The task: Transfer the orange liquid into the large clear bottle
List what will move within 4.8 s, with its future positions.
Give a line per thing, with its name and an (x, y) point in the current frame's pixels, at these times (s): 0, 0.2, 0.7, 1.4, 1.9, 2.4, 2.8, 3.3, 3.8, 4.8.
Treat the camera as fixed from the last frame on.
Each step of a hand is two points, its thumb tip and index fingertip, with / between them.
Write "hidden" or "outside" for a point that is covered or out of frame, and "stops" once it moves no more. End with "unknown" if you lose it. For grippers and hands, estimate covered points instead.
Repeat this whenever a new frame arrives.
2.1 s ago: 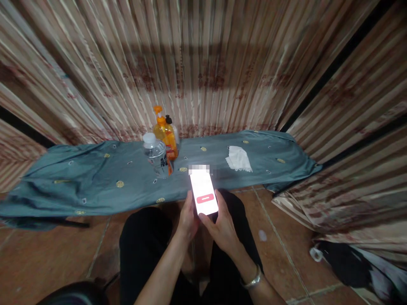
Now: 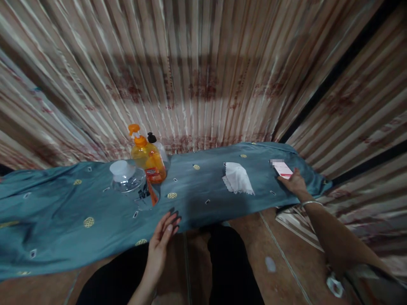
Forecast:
left hand: (170, 223)/(170, 213) (169, 223)/(169, 214) (167, 225)/(167, 217) (169, 223)/(168, 216) (168, 223)/(168, 217) (167, 226)/(168, 217) (145, 230)/(147, 219) (142, 200)/(106, 190) (153, 195)/(114, 184) (143, 213)/(143, 216)
right hand: (277, 177)/(293, 169) (279, 177)/(293, 170) (280, 180)/(296, 174) (280, 177)/(295, 172) (279, 176)/(293, 174) (254, 181)/(263, 170) (193, 189)/(197, 170) (178, 202)/(179, 187) (171, 199)/(173, 185) (229, 166)/(232, 173)

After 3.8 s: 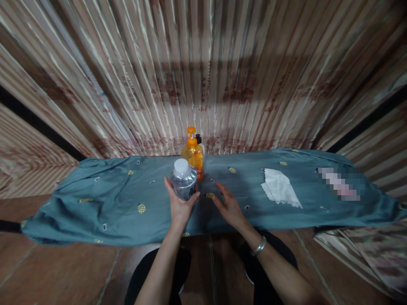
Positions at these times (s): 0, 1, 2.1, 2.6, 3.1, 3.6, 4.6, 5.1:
white cloth: (280, 188) (277, 185) (255, 228) (263, 230) (259, 223) (251, 225) (239, 203) (239, 203)
left hand: (200, 191)/(164, 176) (197, 207)/(194, 209) unknown
right hand: (212, 197)/(213, 183) (274, 171)/(277, 179) (291, 235)/(275, 230) (301, 233)/(293, 229) (246, 251)/(231, 247) (249, 206)/(246, 211) (194, 175)/(196, 160) (168, 167)/(181, 163)

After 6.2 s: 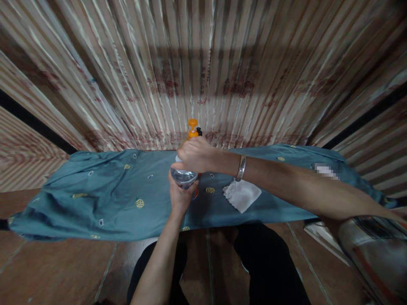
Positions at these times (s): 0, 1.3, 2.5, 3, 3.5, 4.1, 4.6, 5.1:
white bottle cap: (179, 158) hidden (180, 159) (191, 165) (202, 171) (215, 178) (194, 208) (186, 207)
left hand: (197, 181)/(175, 168) (197, 180)/(175, 167) (198, 181)/(176, 168) (198, 180)/(177, 167) (197, 181)/(174, 166) (197, 181)/(173, 167) (197, 183)/(172, 166) (195, 184)/(167, 167)
right hand: (173, 164)/(184, 157) (171, 162)/(177, 157) (173, 167)/(181, 155) (169, 164)/(178, 152) (177, 163)/(178, 157) (205, 186)/(208, 177) (192, 214)/(190, 203) unknown

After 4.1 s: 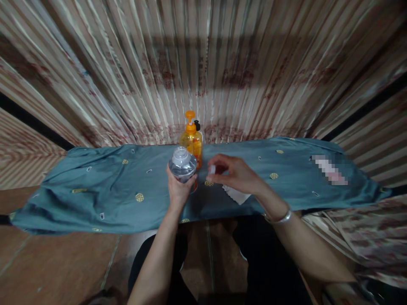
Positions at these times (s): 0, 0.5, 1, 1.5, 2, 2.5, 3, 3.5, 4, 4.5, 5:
white bottle cap: (212, 170) (193, 201) (185, 200) (177, 199) (168, 197) stops
orange soap bottle: (192, 146) (192, 146) (192, 146) (192, 146) (190, 145) (205, 153) (223, 181) (227, 193) (226, 196) (224, 194) (221, 194)
orange pump with tube: (191, 126) (191, 126) (191, 126) (191, 126) (190, 126) (211, 128) (250, 150) (271, 155) (260, 160) (264, 158) (259, 158)
left hand: (195, 175)/(171, 161) (195, 177)/(169, 161) (193, 178)/(164, 161) (190, 179)/(162, 163) (192, 203)/(161, 180) (220, 208)/(212, 185) (227, 202)/(196, 172) (232, 208)/(219, 185) (231, 208)/(219, 188) (229, 206)/(216, 185) (229, 206)/(215, 185)
right hand: (203, 179)/(206, 170) (190, 207)/(188, 196) unknown

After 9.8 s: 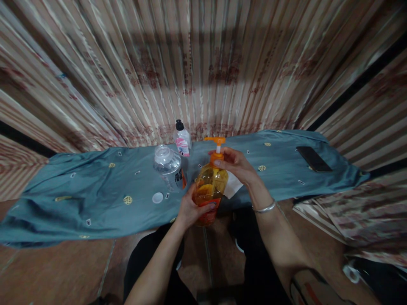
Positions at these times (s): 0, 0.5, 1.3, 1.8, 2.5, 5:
orange soap bottle: (210, 192) (209, 192) (209, 192) (211, 192) (209, 192) (200, 191)
orange pump with tube: (217, 155) (217, 156) (231, 143) (264, 105) (281, 100) (203, 149)
left hand: (216, 204)/(204, 183) (216, 204)/(204, 183) (216, 206)/(204, 183) (215, 207)/(205, 184) (214, 208)/(203, 185) (207, 203)/(195, 183)
right hand: (212, 162)/(213, 159) (212, 163)/(212, 158) (226, 148)/(221, 144) (259, 112)/(254, 112) (275, 101)/(271, 109) unknown

